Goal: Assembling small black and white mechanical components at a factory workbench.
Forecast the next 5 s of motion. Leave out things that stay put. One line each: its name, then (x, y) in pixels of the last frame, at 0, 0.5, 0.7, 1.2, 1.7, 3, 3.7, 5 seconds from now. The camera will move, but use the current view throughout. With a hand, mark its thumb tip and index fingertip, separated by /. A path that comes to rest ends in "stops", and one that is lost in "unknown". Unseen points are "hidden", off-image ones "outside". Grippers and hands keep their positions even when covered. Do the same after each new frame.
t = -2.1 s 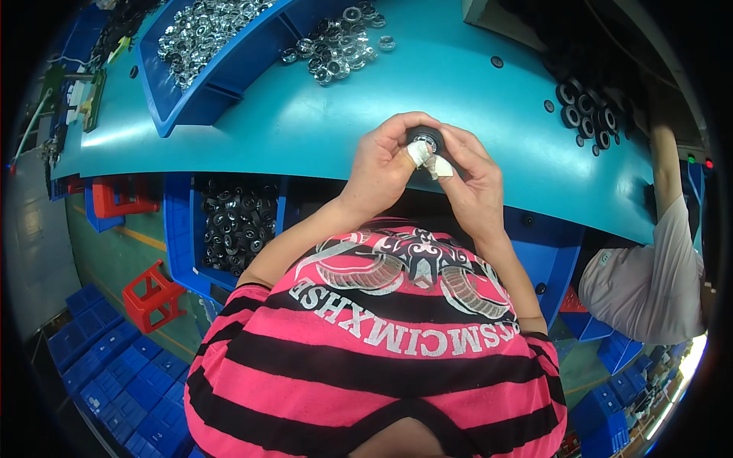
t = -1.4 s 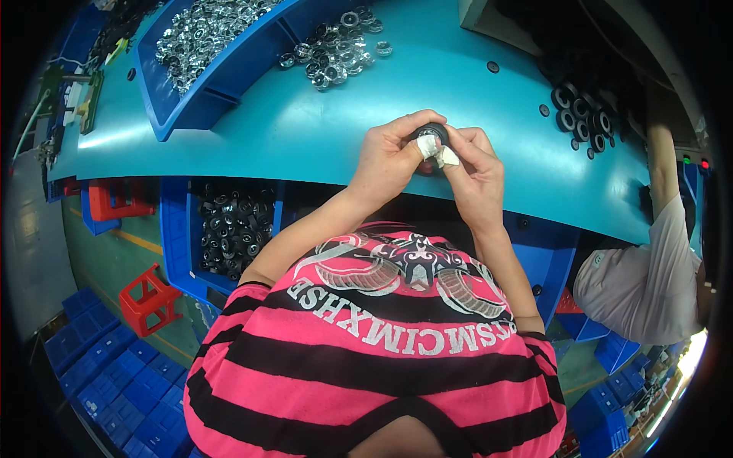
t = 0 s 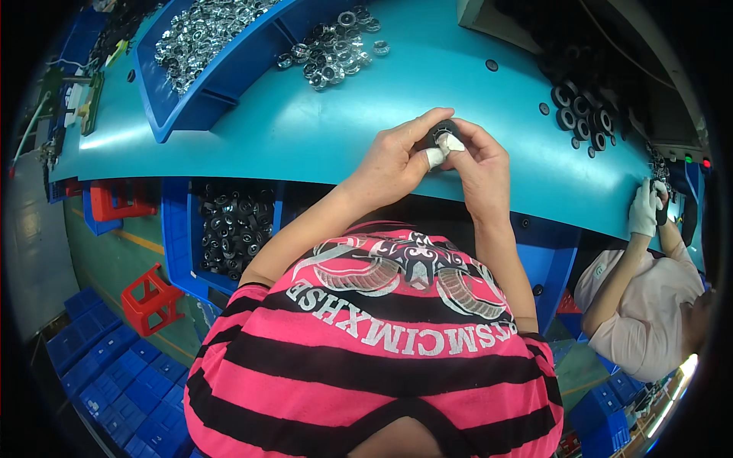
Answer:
black rubber toy tire: (443, 136) (444, 137) (444, 135) (438, 137) (434, 134) (436, 140) (428, 135) hidden
left hand: (434, 154)/(449, 112) (431, 150)/(447, 112) (433, 151)/(448, 113) (437, 141)/(443, 122) (435, 137)/(446, 120) (441, 159)/(444, 121) (437, 153)/(432, 118) (228, 236)/(215, 208)
right hand: (446, 146)/(444, 121) (445, 144)/(444, 118) (445, 143)/(443, 117) (450, 147)/(450, 126) (448, 144)/(446, 125) (448, 146)/(443, 124) (443, 161)/(445, 125) (531, 70)/(527, 54)

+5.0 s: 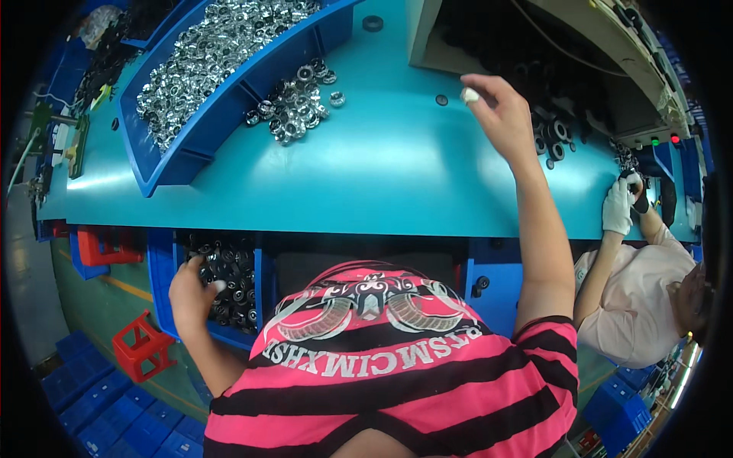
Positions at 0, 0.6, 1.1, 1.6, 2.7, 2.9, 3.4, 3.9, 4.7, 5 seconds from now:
bunch of black rubber tires: (552, 135) (552, 135) (552, 135) (552, 135) (552, 135) (550, 139) (552, 107) (568, 115) (583, 132) (562, 124)
left hand: (214, 282)/(200, 257) (349, 198)/(351, 185) (354, 219)/(358, 209) (350, 222)/(354, 214) (341, 207)/(347, 200) (345, 212)/(350, 203) (413, 29)/outside (439, 5)/outside (454, 112)/(444, 56) (463, 127)/(462, 78)
right hand: (469, 98)/(466, 82) (429, 19)/(436, 5) outside outside (504, 65)/(511, 32) (532, 150)/(562, 108) (542, 114)/(550, 86) (582, 70)/(604, 66) (594, 134)/(617, 125) (549, 131)/(567, 111)

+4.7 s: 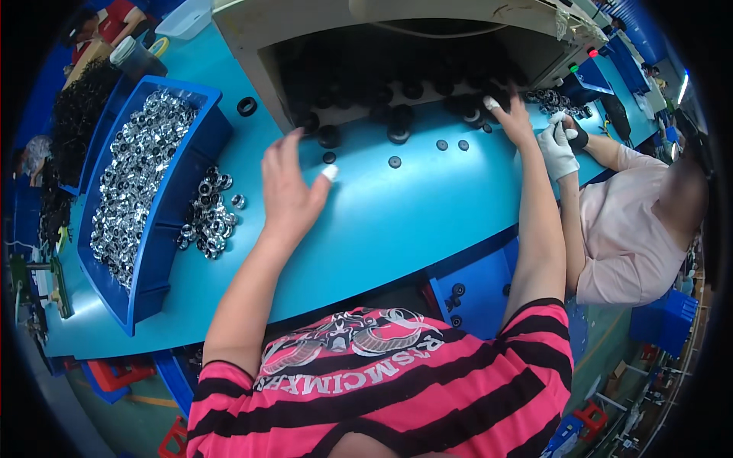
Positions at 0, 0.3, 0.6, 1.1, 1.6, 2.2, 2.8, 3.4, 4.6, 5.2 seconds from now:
bunch of black rubber tires: (472, 110) (445, 118) (435, 112) (399, 109) (384, 126) (360, 127) hidden hidden hidden hidden
black rubber toy tire: hidden hidden hidden hidden hidden hidden hidden hidden (376, 115) (363, 132)
left hand: (327, 171)/(297, 130) (346, 175)/(326, 135) (340, 181)/(330, 145) (340, 180)/(335, 148) (322, 173)/(316, 140) (316, 175)/(309, 139) (318, 174)/(310, 139) (313, 168)/(302, 138) stops
right hand: (483, 105)/(505, 82) (436, 129)/(446, 100) (439, 123)/(441, 101) (432, 24)/(444, 6) (380, 153)/(383, 107) (367, 145)/(366, 120) (406, 31)/(411, 14) (415, 107)/(417, 85) (367, 123)/(370, 106) (358, 145)/(349, 117)

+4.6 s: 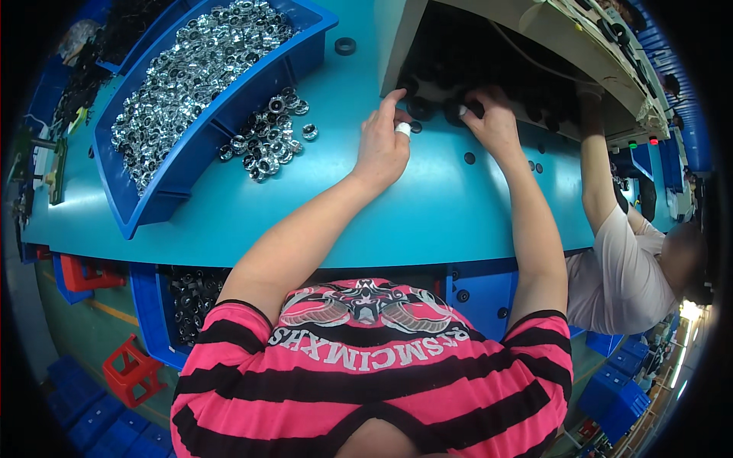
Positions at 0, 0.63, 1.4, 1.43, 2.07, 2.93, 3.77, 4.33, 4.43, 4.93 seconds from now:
black rubber toy tire: (472, 109) (458, 119) (419, 122) (419, 124) (319, 206) (340, 204) (363, 211) (355, 208) (356, 207) (365, 205)
chrome wheel hub: (309, 132) (309, 132) (309, 132) (309, 132) (315, 128) (385, 193) (376, 216) (361, 212) (359, 208) (365, 208)
left hand: (399, 129)/(400, 95) (399, 129)/(399, 94) (401, 119)/(401, 105) (400, 122)/(403, 110) (291, 199)/(330, 181) (355, 224)/(340, 188) (351, 221)/(374, 195) (363, 214)/(372, 194) (358, 210)/(367, 190) (370, 212)/(376, 191)
right hand: (461, 112)/(469, 99) (448, 128)/(449, 98) (427, 143)/(424, 126) (425, 147)/(421, 130) (321, 144)/(309, 122) (383, 205)/(379, 180) (375, 230)/(381, 207) (371, 225)/(368, 201) (373, 225)/(376, 192) (378, 213)/(375, 194)

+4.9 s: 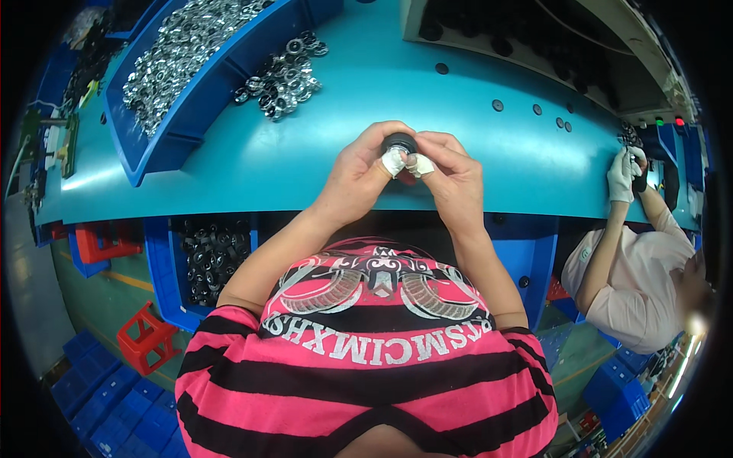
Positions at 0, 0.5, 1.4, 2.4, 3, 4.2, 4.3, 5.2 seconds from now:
black rubber toy tire: (399, 148) (401, 116) (410, 116) (414, 126) (418, 125) (412, 120) stops
chrome wheel hub: (399, 152) (401, 120) (410, 119) (414, 128) hidden (410, 122) (409, 122) hidden
left hand: (405, 154)/(412, 133) (404, 119)/(411, 102) (415, 118)/(423, 106) (402, 145)/(418, 105) (403, 141)/(413, 107) (405, 135)/(413, 98) (402, 136)/(410, 98) (404, 143)/(407, 100)
right hand: (413, 158)/(410, 138) (412, 132)/(410, 109) (419, 133)/(422, 110) (412, 133)/(409, 115) (409, 125)/(409, 114) (404, 119)/(405, 106) (403, 120)/(403, 107) (401, 124)/(404, 110)

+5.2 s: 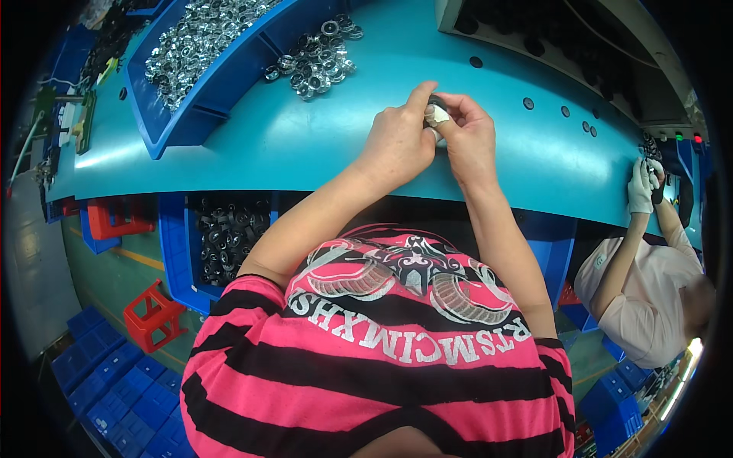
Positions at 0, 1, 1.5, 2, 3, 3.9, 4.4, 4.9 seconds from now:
black rubber toy tire: (436, 111) (426, 104) (430, 110) (425, 107) (420, 115) hidden hidden hidden
black rubber toy tire: hidden hidden hidden hidden hidden (498, 47) (378, 114) (371, 117)
left hand: (429, 132)/(434, 90) (428, 116)/(438, 88) (430, 130)/(439, 95) (434, 131)/(434, 90) (418, 129)/(423, 97) (303, 182)/(304, 154) (349, 112)/(385, 92) (375, 129)/(375, 94)
right hand: (427, 113)/(430, 100) (440, 112)/(434, 96) (439, 114)/(432, 101) (445, 108)/(435, 91) (434, 123)/(423, 106) (502, 64)/(512, 46) (420, 88)/(406, 63) (368, 71)/(360, 49)

